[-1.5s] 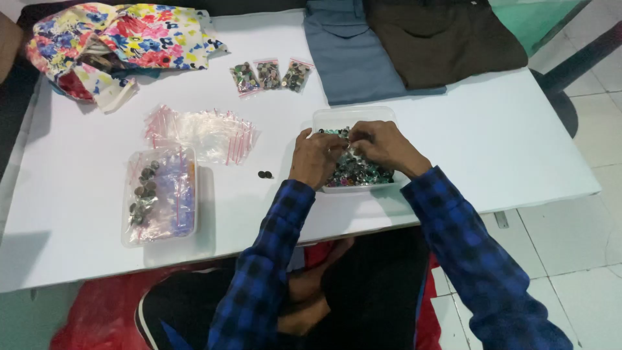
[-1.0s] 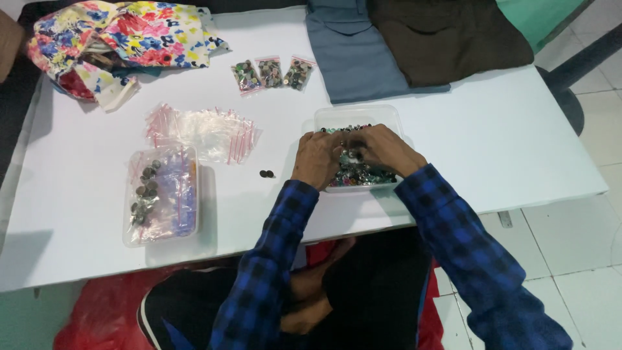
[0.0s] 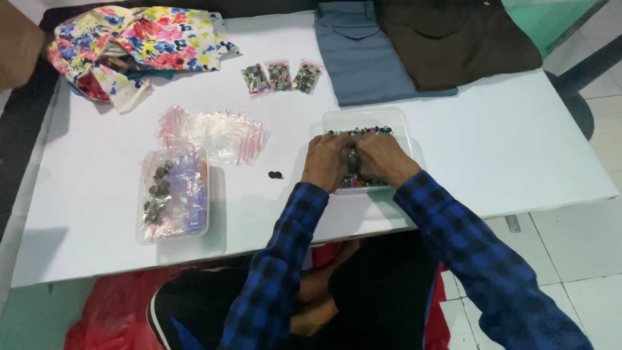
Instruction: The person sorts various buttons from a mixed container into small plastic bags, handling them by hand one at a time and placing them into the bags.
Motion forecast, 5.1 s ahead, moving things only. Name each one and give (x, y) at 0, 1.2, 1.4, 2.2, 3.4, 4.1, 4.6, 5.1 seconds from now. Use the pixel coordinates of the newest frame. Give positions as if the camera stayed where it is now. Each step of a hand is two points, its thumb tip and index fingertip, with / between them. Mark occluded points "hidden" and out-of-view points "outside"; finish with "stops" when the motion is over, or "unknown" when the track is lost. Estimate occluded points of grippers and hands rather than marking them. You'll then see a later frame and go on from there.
dark round button: hidden (305, 176) (268, 190) (274, 179) stops
dark round button: hidden (309, 176) (284, 192) (284, 178) stops
left hand: (346, 149)/(352, 145) (299, 181)/(298, 176) (262, 194)/(261, 189) (271, 184)/(267, 170) (342, 153)/(351, 145) (354, 139)/(356, 142) (353, 140)/(354, 142) (359, 134)/(360, 133)
right hand: (363, 156)/(364, 154) (308, 180)/(304, 176) (281, 192)/(280, 190) (277, 182)/(282, 167) (383, 145)/(380, 143) (386, 134)/(381, 134) (381, 134)/(377, 129) (370, 132)/(364, 123)

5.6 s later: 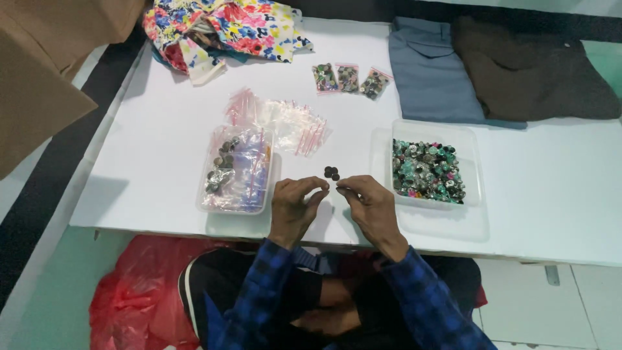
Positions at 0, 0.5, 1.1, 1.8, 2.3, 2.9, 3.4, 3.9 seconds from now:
left hand: (326, 194)/(327, 187) (327, 187)/(324, 178) (325, 185)/(326, 185) (330, 181)/(324, 183) (333, 188)/(325, 186) (404, 157)/(417, 150) (420, 157)/(422, 152) (413, 156)/(418, 151)
right hand: (341, 187)/(338, 183) (337, 182)/(340, 177) (338, 185)/(341, 177) (339, 181)/(342, 168) (341, 185)/(348, 168) (433, 162)/(428, 149) (438, 157)/(434, 149) (437, 154)/(429, 149)

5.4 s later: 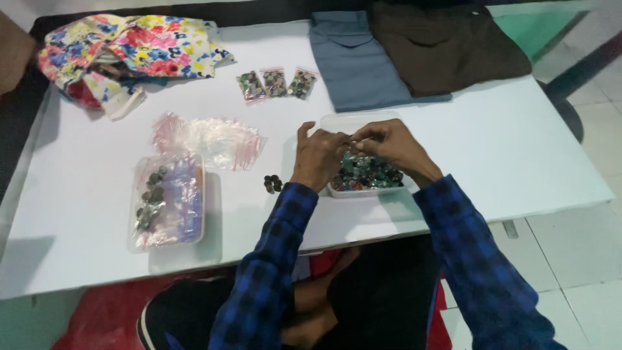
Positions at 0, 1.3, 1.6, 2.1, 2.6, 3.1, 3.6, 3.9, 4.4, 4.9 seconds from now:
small clear zip bag: hidden hidden hidden hidden hidden hidden hidden hidden (233, 152) (223, 169)
dark round button: (346, 142) (266, 199) stops
dark round button: (354, 143) (277, 198) stops
left hand: (343, 147)/(346, 143) (263, 204)/(255, 191) (265, 203)/(257, 188) (251, 196)/(245, 187) (244, 208)/(230, 184) (243, 203)/(230, 184) (244, 205)/(231, 184) (241, 203)/(227, 182) (232, 200)/(219, 179) (217, 187)/(217, 173)
right hand: (357, 147)/(352, 139) (279, 202)/(281, 187) (280, 199)/(280, 183) (281, 192)/(278, 182) (229, 169)/(226, 157) (227, 150)/(228, 148) (239, 163)/(234, 160) (235, 172)/(225, 166) (242, 162)/(240, 164) (236, 152)/(237, 150)

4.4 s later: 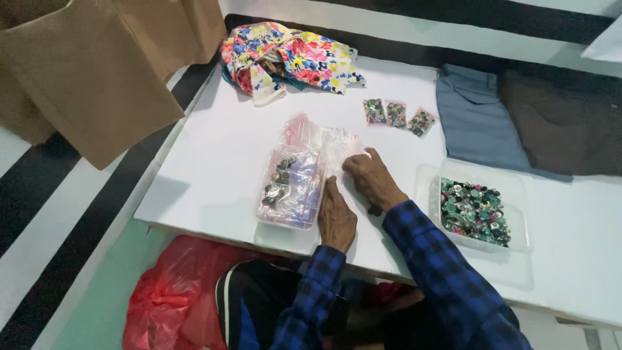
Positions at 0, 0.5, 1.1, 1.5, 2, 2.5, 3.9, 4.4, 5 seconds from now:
small clear zip bag: (343, 158) (359, 169) (398, 178) (406, 178) (411, 196) (408, 202) (387, 220) (357, 220) (364, 213)
left hand: (339, 199)/(335, 177) (346, 183)/(342, 172) (393, 177)/(386, 172) (393, 176)/(386, 168) (422, 192)/(412, 189) (397, 197)/(407, 189) (380, 220)/(373, 220) (350, 212)/(351, 206) (360, 213)/(360, 205)
right hand: (348, 169)/(344, 170) (377, 159)/(376, 158) (419, 186)/(412, 177) (421, 184)/(416, 181) (418, 204)/(416, 179) (432, 213)/(412, 209) (396, 223)/(395, 223) (393, 195)/(376, 190) (384, 194)/(375, 191)

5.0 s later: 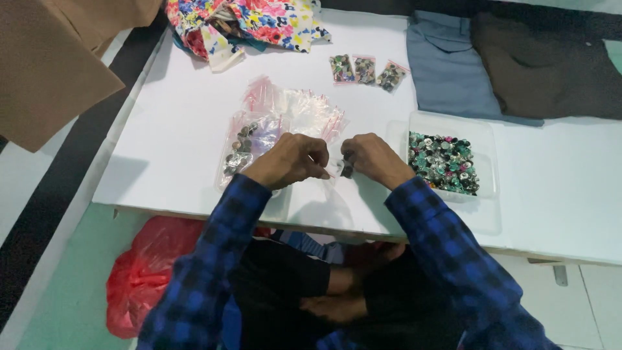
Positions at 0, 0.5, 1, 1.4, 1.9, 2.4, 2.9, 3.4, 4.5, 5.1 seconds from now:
small clear zip bag: (328, 176) (319, 167) (320, 165) (324, 163) (318, 162) (319, 164) (320, 164) (326, 164) (324, 165) (320, 165)
left hand: (325, 176)/(324, 168) (318, 167)/(315, 160) (319, 166)/(315, 162) (327, 163)/(321, 158) (315, 158)/(313, 153) (316, 160)/(315, 153) (319, 160)/(316, 154) (319, 161)/(320, 156) (318, 160)/(317, 155) (313, 158)/(314, 153)
right hand: (353, 157)/(344, 154) (351, 152)/(346, 145) (351, 153)/(347, 148) (339, 148)/(334, 139) (359, 167)/(348, 159) (357, 155)/(350, 153) (351, 166)/(345, 161) (336, 146)/(335, 139) (333, 144)/(322, 137) (345, 182)/(337, 170)

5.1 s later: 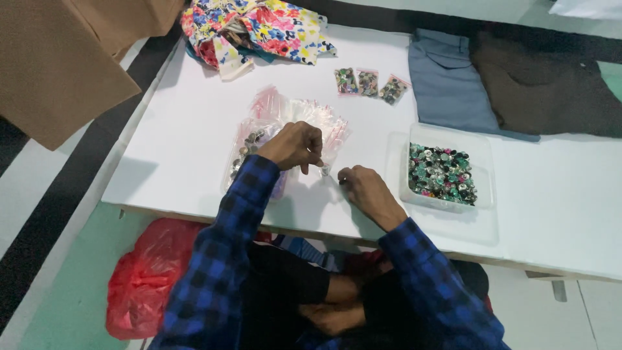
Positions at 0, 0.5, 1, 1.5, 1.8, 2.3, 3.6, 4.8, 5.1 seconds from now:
small clear zip bag: (325, 171) (327, 170) (331, 171) (338, 168) (338, 176) (338, 179) (318, 178) (254, 169) (263, 170)
dark round button: (343, 182) (345, 147) hidden hidden hidden hidden hidden hidden hidden
left hand: (318, 165)/(319, 159) (324, 166)/(320, 160) (325, 166)/(324, 161) (339, 164)/(338, 138) (343, 166)/(333, 158) (346, 171)/(339, 161) (307, 179)/(293, 164) (251, 167)/(247, 142) (258, 168)/(257, 147)
right hand: (348, 189)/(340, 177) (347, 154)/(345, 141) (340, 155)/(333, 143) (356, 165)/(351, 137) (355, 167)/(349, 142) (353, 161)/(347, 159) (327, 152)/(329, 150) (252, 200)/(252, 163) (263, 198)/(260, 165)

